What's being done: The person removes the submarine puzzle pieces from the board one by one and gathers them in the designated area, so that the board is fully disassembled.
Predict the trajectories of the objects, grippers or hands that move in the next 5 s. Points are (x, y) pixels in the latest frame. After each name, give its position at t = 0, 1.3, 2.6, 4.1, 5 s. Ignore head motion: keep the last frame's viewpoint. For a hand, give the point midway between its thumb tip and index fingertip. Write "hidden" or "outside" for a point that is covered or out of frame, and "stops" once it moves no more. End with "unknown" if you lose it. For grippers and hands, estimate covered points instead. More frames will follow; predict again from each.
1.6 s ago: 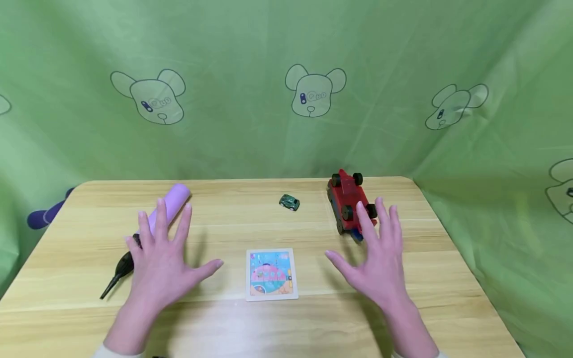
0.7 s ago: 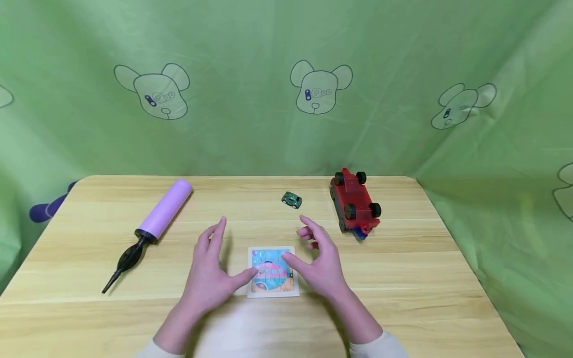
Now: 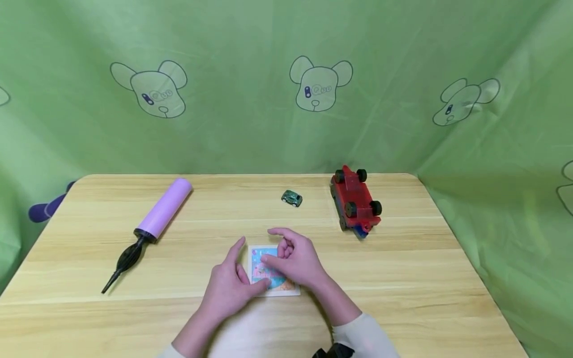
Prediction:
right hand: (280, 243) (272, 257) stops

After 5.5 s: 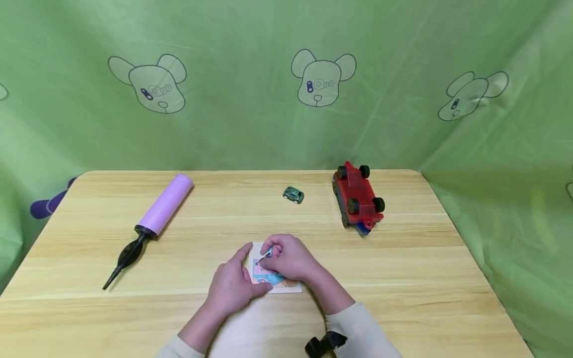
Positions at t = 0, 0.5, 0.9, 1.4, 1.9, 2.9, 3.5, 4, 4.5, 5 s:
blue corner puzzle piece with pink and purple marks: (265, 255) (264, 249) (264, 250) (266, 251) (269, 251) (288, 254) (301, 253) (310, 250) stops
right hand: (276, 258) (279, 247) (283, 249) (282, 253) (286, 251) (300, 253) (318, 253) (327, 249) stops

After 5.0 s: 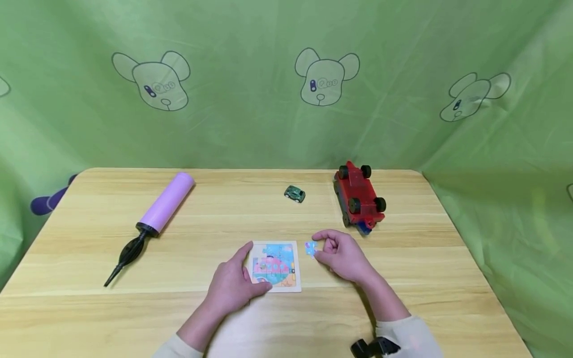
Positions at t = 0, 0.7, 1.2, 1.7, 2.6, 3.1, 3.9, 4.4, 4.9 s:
right hand: (327, 245) (286, 254) (278, 254) (278, 255) (280, 255) (281, 254) (287, 252) stops

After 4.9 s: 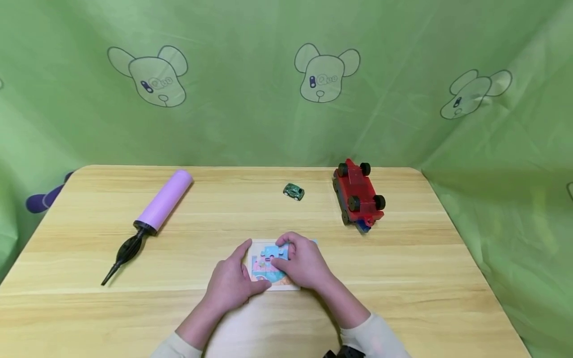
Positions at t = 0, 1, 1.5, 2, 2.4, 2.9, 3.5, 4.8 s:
light blue edge puzzle piece: (271, 252) (313, 253) (329, 246) stops
right hand: (288, 251) (329, 253) (343, 248) (346, 246) (345, 245) (345, 245) (337, 248) (294, 255)

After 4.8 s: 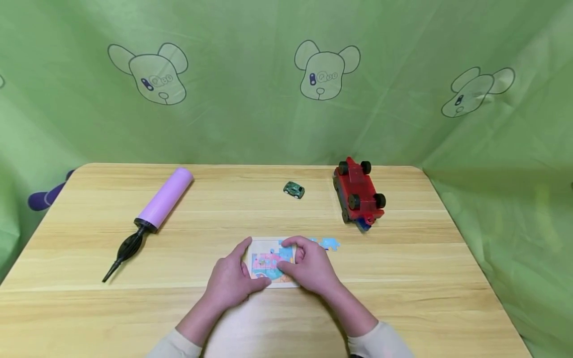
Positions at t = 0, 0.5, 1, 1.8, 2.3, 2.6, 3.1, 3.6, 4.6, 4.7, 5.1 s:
blue corner puzzle piece with pale pink patch: (286, 250) (286, 251) (285, 251) (281, 249) (281, 252) (279, 254) (281, 255) (282, 256) (318, 259) (322, 259) (340, 254)
right hand: (294, 253) (292, 255) (293, 256) (294, 250) (295, 257) (296, 264) (293, 256) (297, 259) (335, 260) (339, 259) (356, 254)

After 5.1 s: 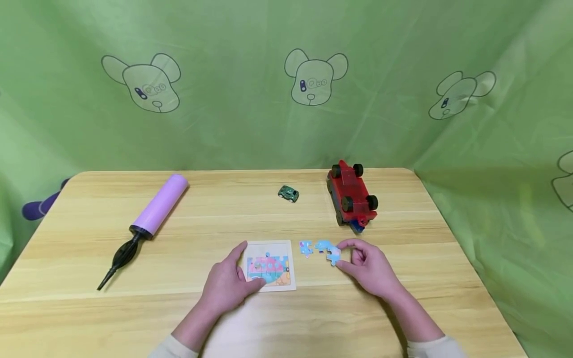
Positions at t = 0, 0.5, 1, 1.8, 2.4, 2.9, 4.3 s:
blue corner puzzle piece with pale pink patch: (334, 256) (342, 249) stops
right hand: (350, 255) (358, 248) (360, 246) (361, 245) (344, 253) (325, 250) (274, 258)

